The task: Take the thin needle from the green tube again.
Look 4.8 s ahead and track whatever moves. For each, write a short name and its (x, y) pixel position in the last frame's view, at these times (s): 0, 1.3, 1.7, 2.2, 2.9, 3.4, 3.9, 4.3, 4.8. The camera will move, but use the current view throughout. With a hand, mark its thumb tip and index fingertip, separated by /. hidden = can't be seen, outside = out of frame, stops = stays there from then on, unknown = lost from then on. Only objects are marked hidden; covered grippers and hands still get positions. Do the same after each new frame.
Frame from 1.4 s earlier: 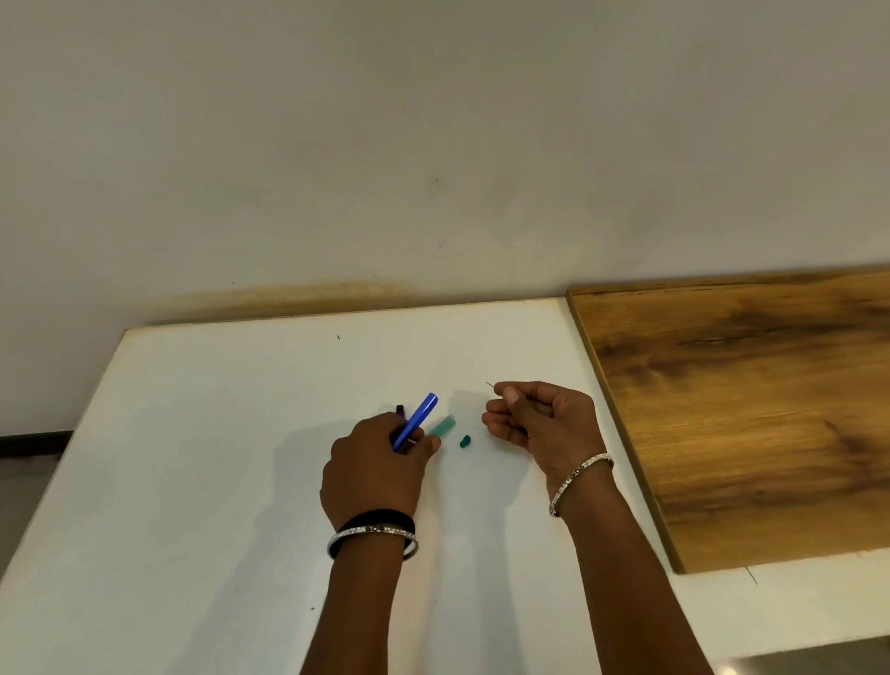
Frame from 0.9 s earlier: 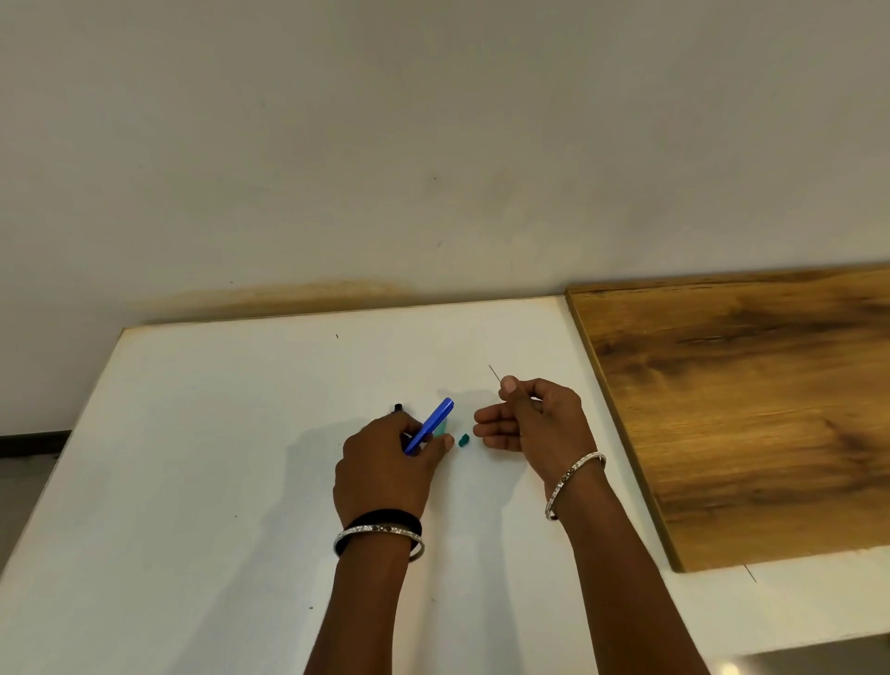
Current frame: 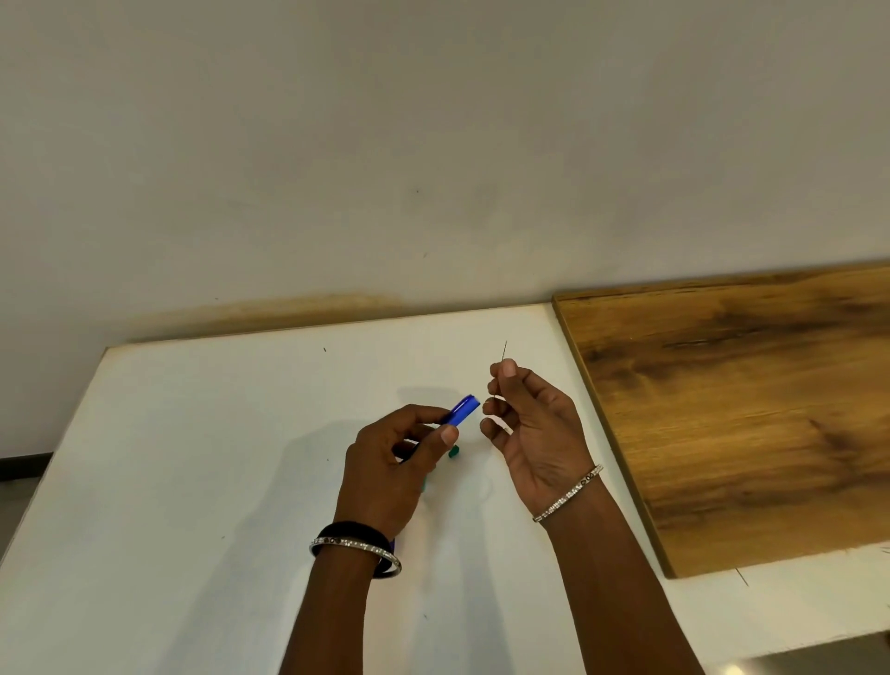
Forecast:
blue mechanical pencil: (434, 433) (429, 425) (422, 421) (420, 419) (422, 429) (423, 433) (426, 435) stops
thin needle-like pencil lead: (503, 355) (476, 371) hidden hidden hidden hidden hidden hidden hidden
tiny white eraser plug: hidden hidden (502, 434) (500, 435) (504, 433) (474, 399) stops
left hand: (451, 427)/(452, 413) (440, 418)/(441, 407) (429, 412)/(433, 404) (426, 411)/(430, 402) (438, 422)/(439, 413) (438, 423)/(439, 415) (442, 427)/(443, 417) stops
right hand: (500, 366)/(486, 369) (469, 380)/(464, 382) (511, 373)/(510, 373) (500, 428)/(500, 416) (511, 431)/(511, 422) (485, 400)/(480, 386) (480, 403)/(479, 387) (477, 408)/(473, 393) (495, 399)/(490, 381)

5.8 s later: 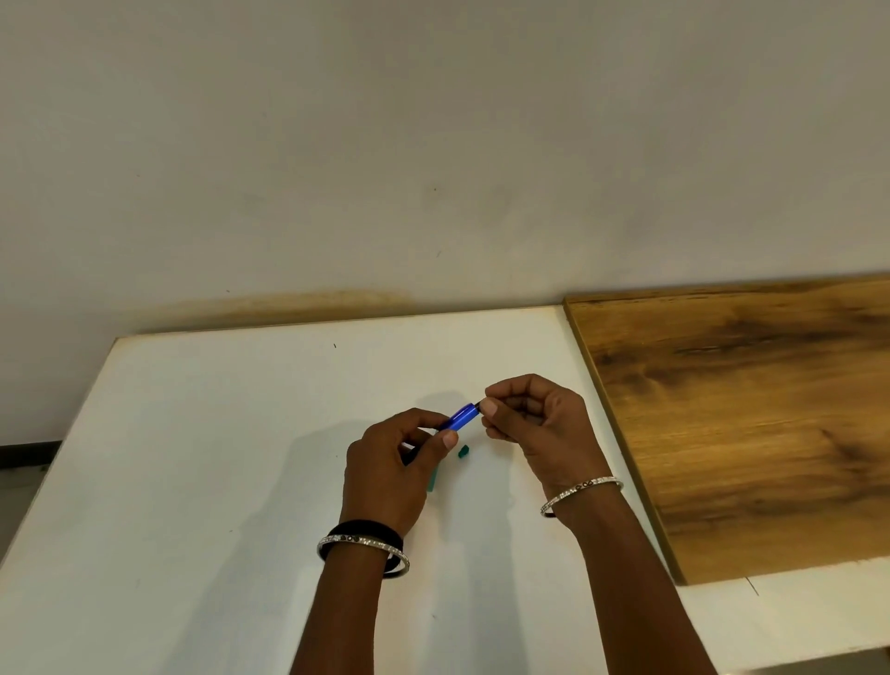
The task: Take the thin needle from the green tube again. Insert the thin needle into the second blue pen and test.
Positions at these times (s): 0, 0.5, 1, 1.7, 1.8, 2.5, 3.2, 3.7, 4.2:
blue mechanical pencil: (441, 434) (451, 423) (539, 412) (564, 427) (565, 427) (576, 423) (574, 425) (525, 407) (478, 422)
small black pencil cap: (480, 405) (478, 390) (595, 369) (635, 399) (638, 396) (654, 397) (646, 400) (579, 369) (488, 354)
left hand: (455, 427)/(453, 420) (460, 418)/(462, 412) (486, 461)/(498, 457) (481, 460)/(494, 455) (482, 460)/(494, 455) (474, 456)/(487, 455) (485, 452)/(497, 449) (461, 449)/(465, 454) (431, 410)/(431, 424)
right hand: (486, 407)/(487, 393) (484, 389)/(469, 386) (608, 360)/(572, 380) (613, 379)/(610, 410) (617, 378)/(610, 410) (639, 372)/(621, 409) (627, 375)/(616, 410) (538, 373)/(519, 360) (470, 379)/(458, 405)

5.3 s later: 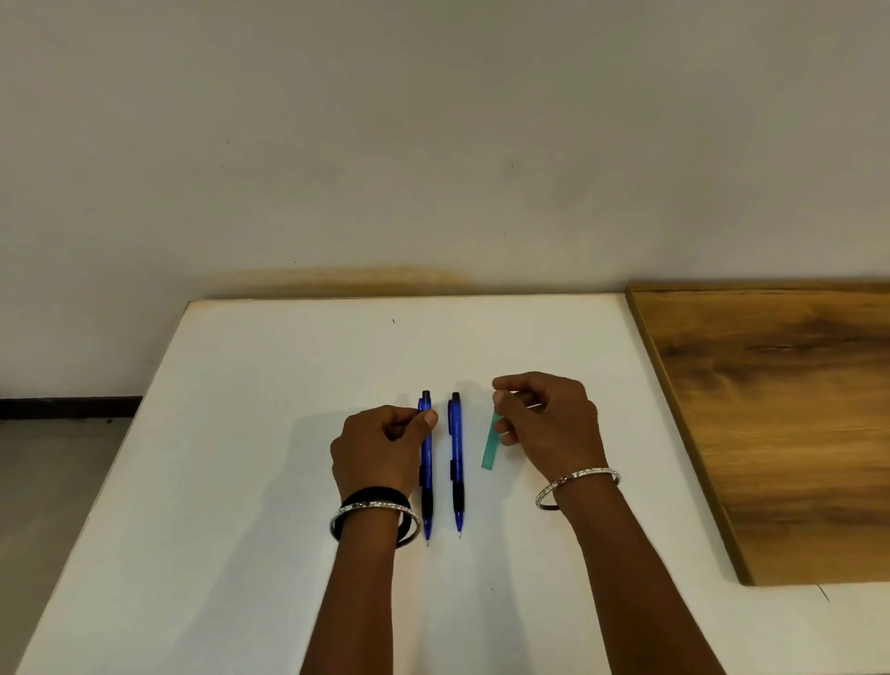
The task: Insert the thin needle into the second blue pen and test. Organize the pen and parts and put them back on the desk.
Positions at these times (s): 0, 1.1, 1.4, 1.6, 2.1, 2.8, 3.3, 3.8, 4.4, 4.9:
blue mechanical pencil: (426, 463) (433, 457) (435, 454) (437, 453) (444, 465) (453, 408) stops
translucent green tube: (492, 440) (488, 439) (488, 439) (488, 439) (488, 439) (488, 439) (497, 433) (519, 435) (532, 415) (523, 420)
small green tube cap: (516, 433) (516, 433) (516, 433) (516, 433) (520, 438) (526, 420) (535, 415) (543, 412) (546, 398) (538, 401)
left hand: (433, 404)/(425, 413) (443, 422)/(422, 426) (440, 412)/(420, 420) (440, 410)/(421, 420) (447, 421)/(428, 429) (462, 393)/(454, 407) (499, 426)/(485, 422) (520, 435)/(509, 433) (535, 424)/(529, 412) (519, 426)/(523, 414)
right hand: (503, 393)/(498, 385) (530, 390)/(526, 387) (536, 391)/(531, 389) (538, 394)/(533, 390) (509, 449)/(511, 422) (524, 426)/(524, 416) (534, 420)/(534, 409) (546, 417)/(545, 408) (552, 404)/(544, 386) (545, 407)/(539, 392)

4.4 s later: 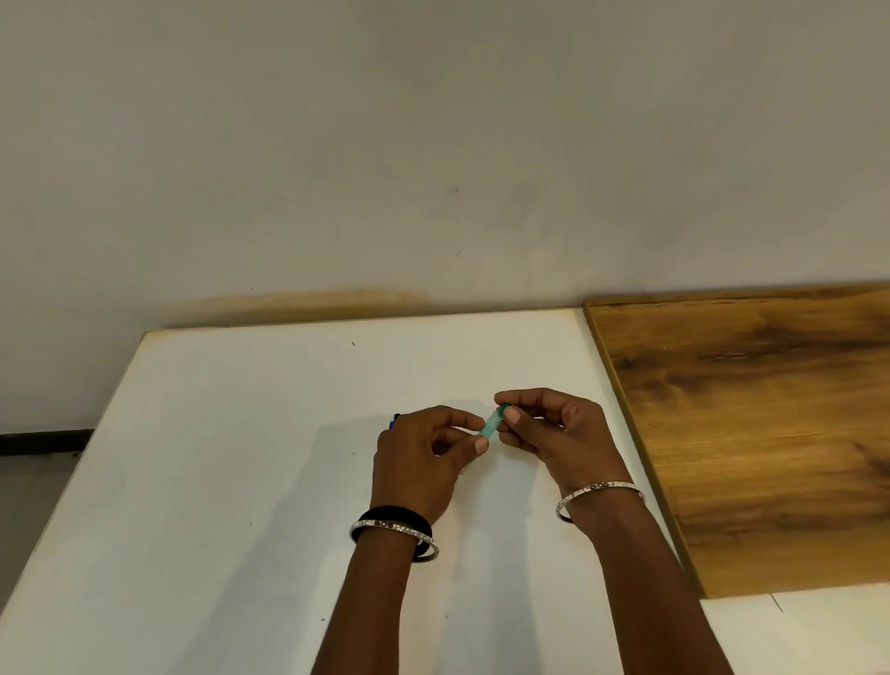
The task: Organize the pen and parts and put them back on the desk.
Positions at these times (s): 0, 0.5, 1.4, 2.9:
translucent green tube: (488, 429) (480, 433) (473, 436) (439, 476)
small green tube cap: (502, 411) (494, 414) (483, 424) (438, 440)
left hand: (490, 437)/(484, 426) (475, 440)/(479, 427) (468, 442)/(472, 430) (377, 420)/(377, 421)
right hand: (507, 416)/(499, 399) (499, 420)/(494, 405) (490, 427)/(487, 413) (445, 437)/(453, 433)

